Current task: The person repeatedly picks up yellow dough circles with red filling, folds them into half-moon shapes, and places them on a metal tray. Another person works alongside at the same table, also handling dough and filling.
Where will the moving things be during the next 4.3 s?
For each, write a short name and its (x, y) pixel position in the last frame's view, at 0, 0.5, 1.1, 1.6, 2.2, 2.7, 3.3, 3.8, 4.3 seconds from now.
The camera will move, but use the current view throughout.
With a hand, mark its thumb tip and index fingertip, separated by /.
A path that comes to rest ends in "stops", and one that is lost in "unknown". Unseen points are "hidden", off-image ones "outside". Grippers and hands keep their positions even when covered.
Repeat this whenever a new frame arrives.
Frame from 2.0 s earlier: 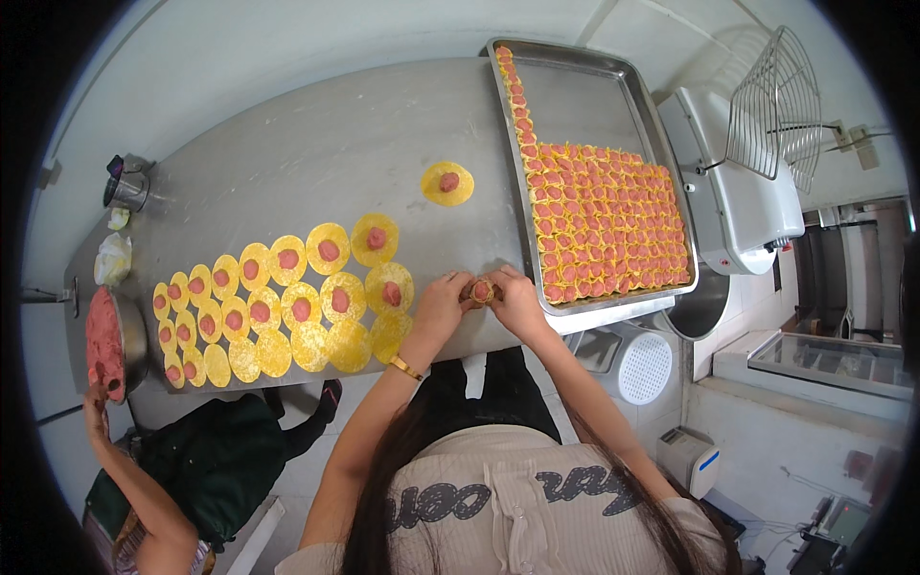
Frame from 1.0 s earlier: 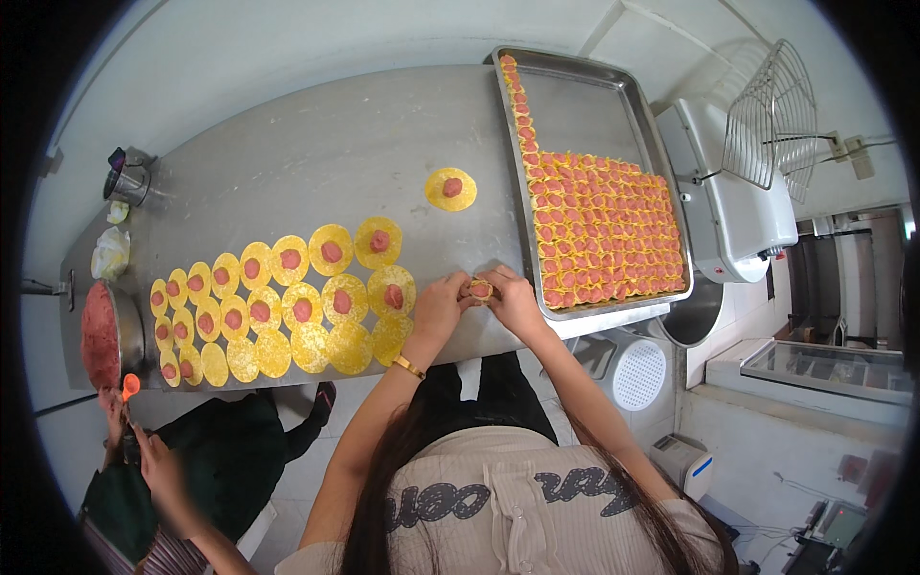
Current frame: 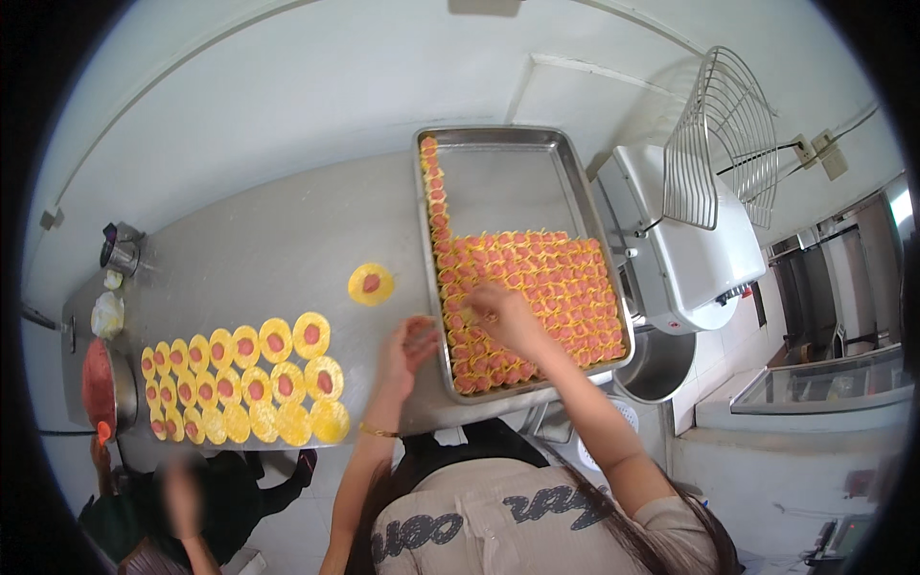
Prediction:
yellow dumpling with red filling: (470, 306) (560, 233) (565, 236) (566, 237) (576, 238) (563, 229) (567, 236) (567, 238) (557, 239)
left hand: (402, 324)/(414, 320) (343, 308)/(333, 306) (343, 308)/(333, 306) (344, 305)/(335, 305) (343, 303)/(337, 305) (343, 304)/(338, 306) (344, 305)/(338, 306) (342, 304)/(337, 307) (331, 305)/(326, 309)
right hand: (480, 316)/(469, 299) (566, 235)/(558, 224) (573, 242)/(560, 234) (578, 236)/(562, 228) (577, 237)/(573, 232) (566, 220)/(564, 214) (577, 236)/(560, 230) (577, 237)/(560, 232) (569, 243)/(550, 235)

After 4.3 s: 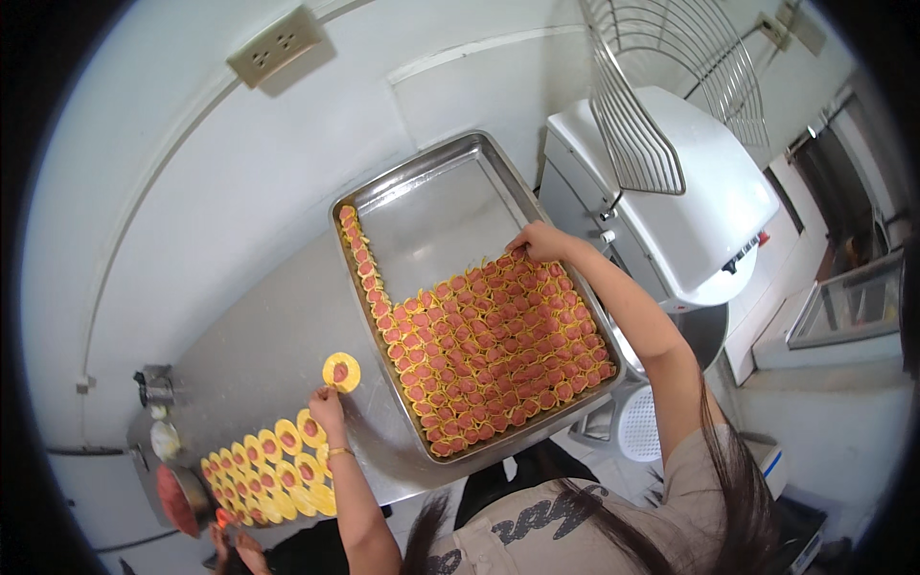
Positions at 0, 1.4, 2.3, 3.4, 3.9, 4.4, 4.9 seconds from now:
yellow dough circle with red filling: (341, 372) (371, 419) (384, 441) (394, 450) (398, 452) (399, 452) (398, 444)
left hand: (330, 386)/(328, 390) (347, 419)/(357, 409) (372, 450)/(373, 448) (399, 457)/(384, 449) (402, 461)/(390, 455) (406, 460)/(392, 451) (395, 453)/(385, 445)
right hand: (531, 252)/(508, 250) (371, 398)/(376, 399) (386, 442)/(384, 433) (404, 448)/(388, 437) (404, 450)/(390, 444) (404, 449)/(390, 443) (406, 441)/(392, 434)

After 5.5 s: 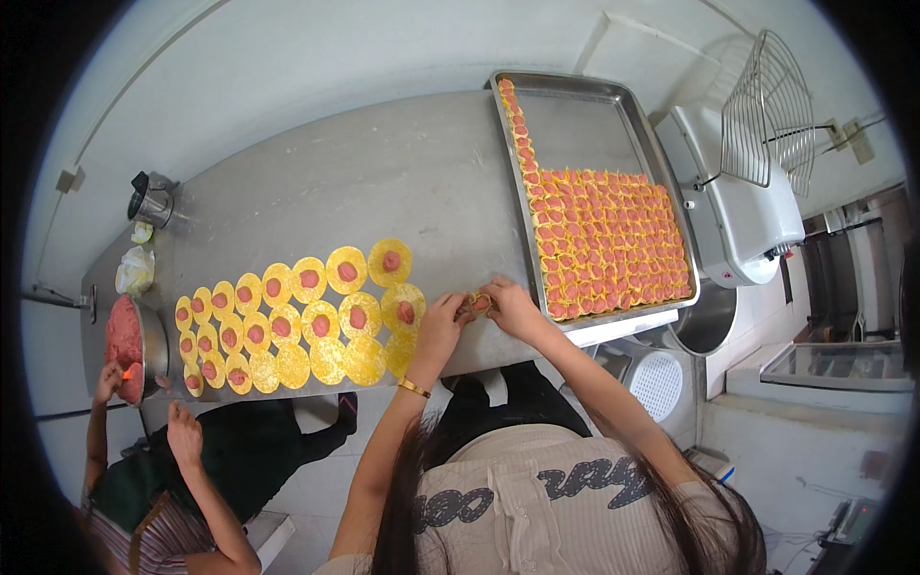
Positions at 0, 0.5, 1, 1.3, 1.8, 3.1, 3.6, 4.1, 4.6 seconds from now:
yellow dough circle with red filling: (480, 302) (478, 302) (481, 303) (483, 300) (477, 301) (639, 180) (639, 178) (638, 179) hidden
left hand: (473, 317)/(466, 299) (479, 313)/(468, 298) (478, 315)/(465, 303) (476, 315)/(467, 304) (457, 294)/(472, 291) (478, 327)/(484, 319) (476, 337)/(482, 328) (470, 331)/(478, 322) (386, 302)/(383, 304)
right hand: (494, 309)/(480, 292) (486, 307)/(477, 292) (494, 305)/(480, 289) (491, 307)/(477, 286) (482, 308)/(471, 289) (646, 183)/(633, 176) (644, 179)/(634, 179) (640, 181)/(633, 180) (555, 180)/(543, 172)

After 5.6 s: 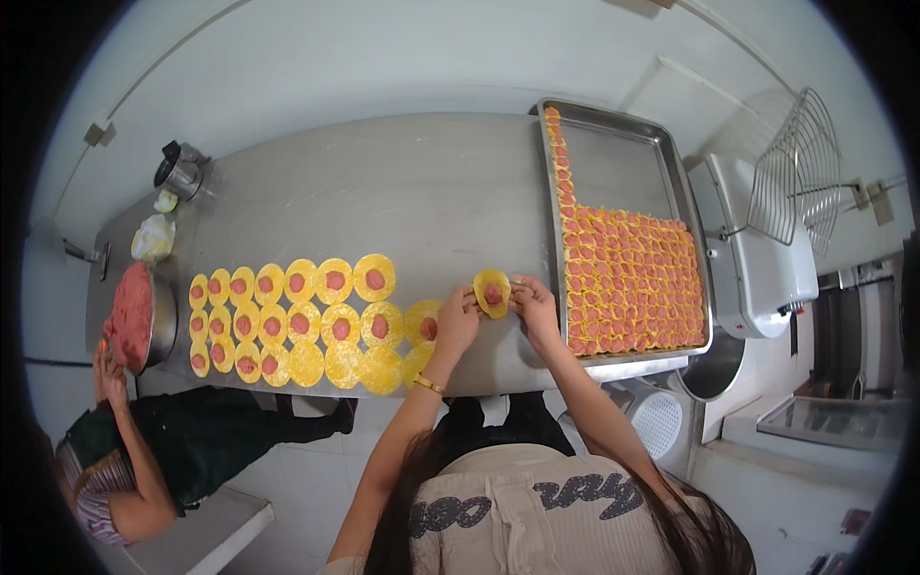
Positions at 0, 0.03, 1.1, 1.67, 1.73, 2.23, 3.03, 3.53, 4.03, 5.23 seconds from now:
yellow dough circle with red filling: (492, 293) (494, 290) (503, 323) (503, 333) (504, 333) (506, 331) (510, 321) (512, 322) (512, 321) hidden
left hand: (474, 301)/(471, 286) (475, 300)/(475, 285) (490, 332)/(486, 323) (500, 341)/(491, 328) (500, 342)/(490, 328) (507, 343)/(490, 328) (505, 333)/(495, 320) (500, 329)/(491, 323) (575, 200)/(583, 195) (581, 212)/(583, 216)
right hand: (507, 291)/(507, 279) (508, 293)/(507, 280) (511, 331)/(507, 311) (519, 335)/(511, 322) (516, 336)/(508, 323) (515, 332)/(503, 315) (520, 325)/(509, 309) (526, 322)/(512, 304) (623, 207)/(608, 190) (606, 218)/(594, 214)

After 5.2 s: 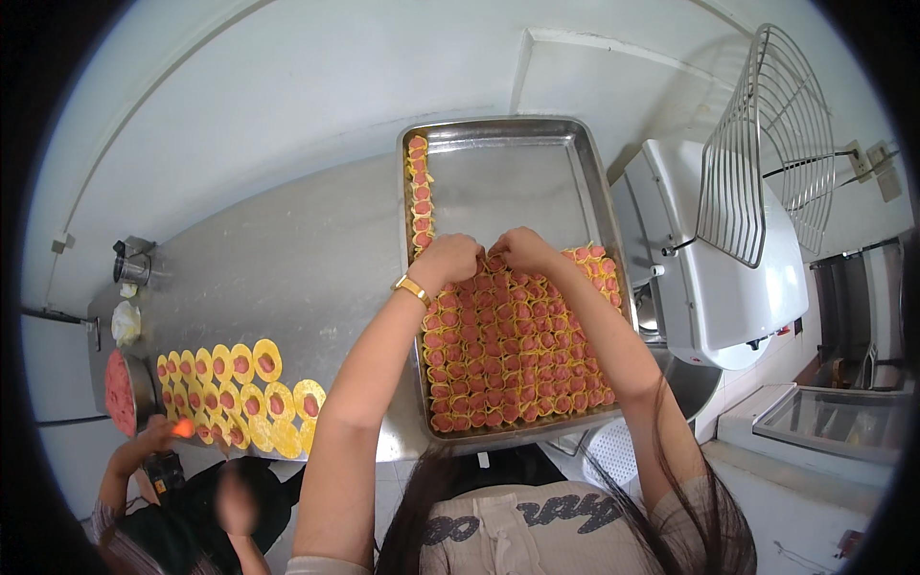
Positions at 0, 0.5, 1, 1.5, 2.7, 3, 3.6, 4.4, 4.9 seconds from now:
left hand: (467, 260)/(476, 260) (484, 255)/(496, 254) (493, 252)/(508, 249) (502, 255)/(511, 252) (533, 246)/(532, 241) (533, 246)/(536, 245) (545, 248)/(543, 247) (553, 246)/(550, 243) (564, 244)/(563, 244)
right hand: (504, 257)/(491, 254) (528, 253)/(515, 252) (529, 252)/(517, 246) (533, 257)/(523, 251) (562, 255)/(547, 254) (564, 253)/(548, 248) (577, 254)/(563, 249) (580, 244)/(567, 235) (584, 243)/(584, 245)

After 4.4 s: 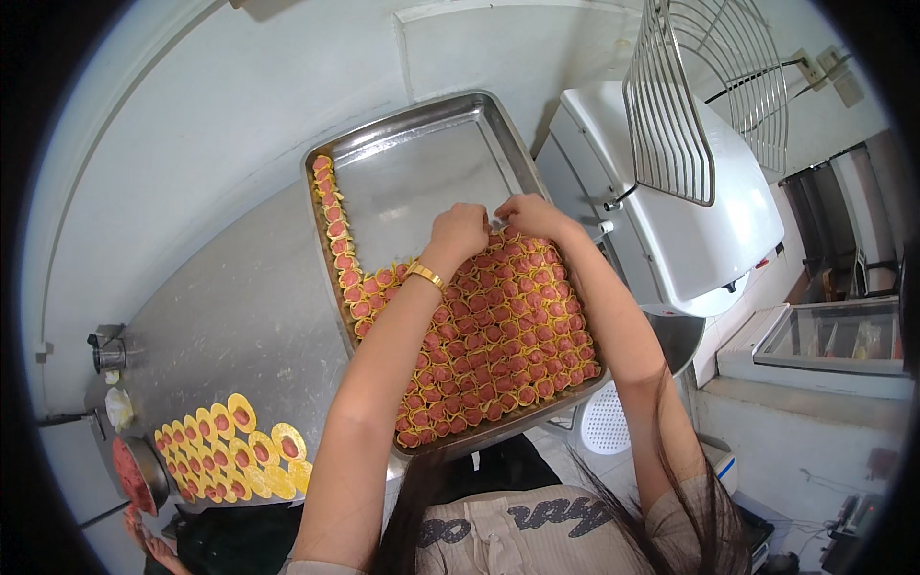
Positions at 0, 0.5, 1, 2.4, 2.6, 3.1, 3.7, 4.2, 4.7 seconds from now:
yellow dough circle with red filling: hidden hidden hidden (345, 432) (345, 432) (345, 432) (365, 393) (527, 207) (533, 220)
left hand: (484, 230)/(481, 227) (495, 225)/(496, 225) (489, 226)/(490, 224) (342, 305)/(351, 284) (286, 411)/(293, 394) (313, 462)/(315, 448) (350, 459)/(349, 449) (339, 447)/(346, 446) (336, 442)/(341, 443)
right hand: (514, 220)/(499, 214) (519, 217)/(520, 219) (518, 226)/(522, 220) (533, 215)/(520, 213) (538, 217)/(528, 218) (483, 229)/(470, 209) (386, 385)/(368, 380) (538, 210)/(524, 205) (548, 223)/(535, 215)

